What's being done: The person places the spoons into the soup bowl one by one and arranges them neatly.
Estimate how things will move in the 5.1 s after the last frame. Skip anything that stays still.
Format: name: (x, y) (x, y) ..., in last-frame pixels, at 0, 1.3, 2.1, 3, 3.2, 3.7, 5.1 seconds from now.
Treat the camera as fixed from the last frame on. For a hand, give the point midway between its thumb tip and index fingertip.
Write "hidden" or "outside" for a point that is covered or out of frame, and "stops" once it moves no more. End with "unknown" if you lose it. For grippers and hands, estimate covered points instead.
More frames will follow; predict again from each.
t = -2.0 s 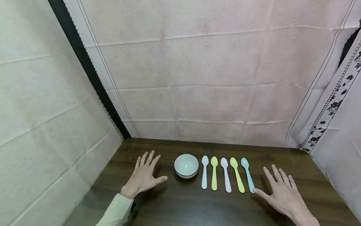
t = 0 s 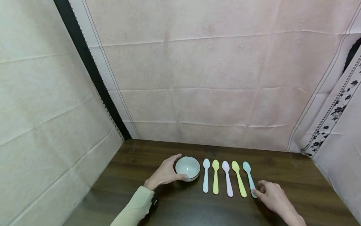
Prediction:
teal plastic spoon: (250, 178) (250, 178) (249, 177) (251, 175) (252, 173) (250, 170) (233, 166)
right hand: (254, 188) (251, 192) (250, 191) (254, 189) (255, 187) (254, 182) (243, 173)

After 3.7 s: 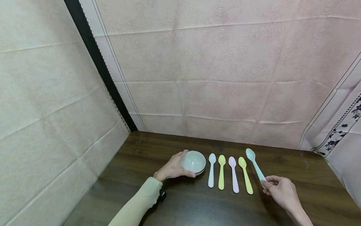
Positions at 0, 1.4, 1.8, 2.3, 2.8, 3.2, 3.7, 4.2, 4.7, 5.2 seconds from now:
teal plastic spoon: (257, 168) (240, 163) (234, 163) (224, 163) (217, 162) (213, 162) (210, 163) (207, 162) (205, 163) (202, 162)
right hand: (261, 180) (251, 171) (245, 169) (236, 166) (229, 164) (224, 163) (220, 163) (217, 161) (214, 160) (212, 159)

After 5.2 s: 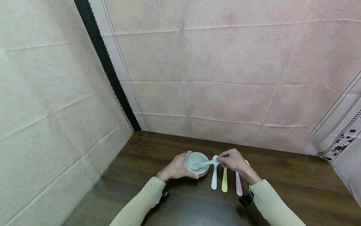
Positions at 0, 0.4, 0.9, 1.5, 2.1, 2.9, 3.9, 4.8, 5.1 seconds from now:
right hand: (216, 160) (215, 160) (215, 159) (215, 158) (219, 160) (228, 164) (241, 171) (246, 175) (248, 177)

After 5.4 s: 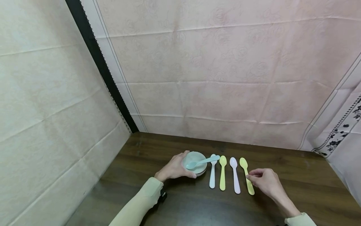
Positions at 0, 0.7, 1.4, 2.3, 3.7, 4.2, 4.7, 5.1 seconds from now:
right hand: (246, 176) (250, 176) (251, 181) (248, 184) stops

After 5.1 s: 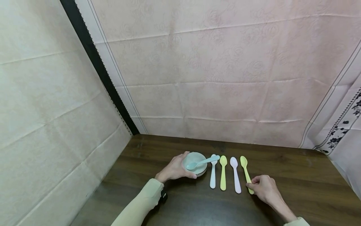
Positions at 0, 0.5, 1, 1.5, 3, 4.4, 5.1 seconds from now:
yellow plastic spoon: (247, 175) (247, 175) (248, 175) (248, 174) (240, 167) (228, 164) (222, 164)
right hand: (247, 185) (248, 186) (248, 186) (248, 185) (245, 175) (235, 170) (229, 169)

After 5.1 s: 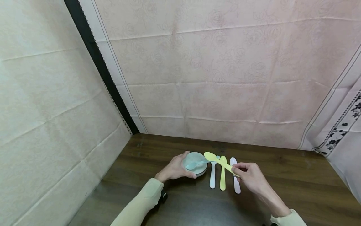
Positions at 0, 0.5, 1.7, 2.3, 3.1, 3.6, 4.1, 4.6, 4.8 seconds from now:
yellow plastic spoon: (222, 164) (218, 164) (212, 165) (207, 165) (203, 166) stops
right hand: (230, 169) (226, 169) (219, 169) (214, 169) (210, 169) (208, 169) (209, 168) (211, 166) (212, 166)

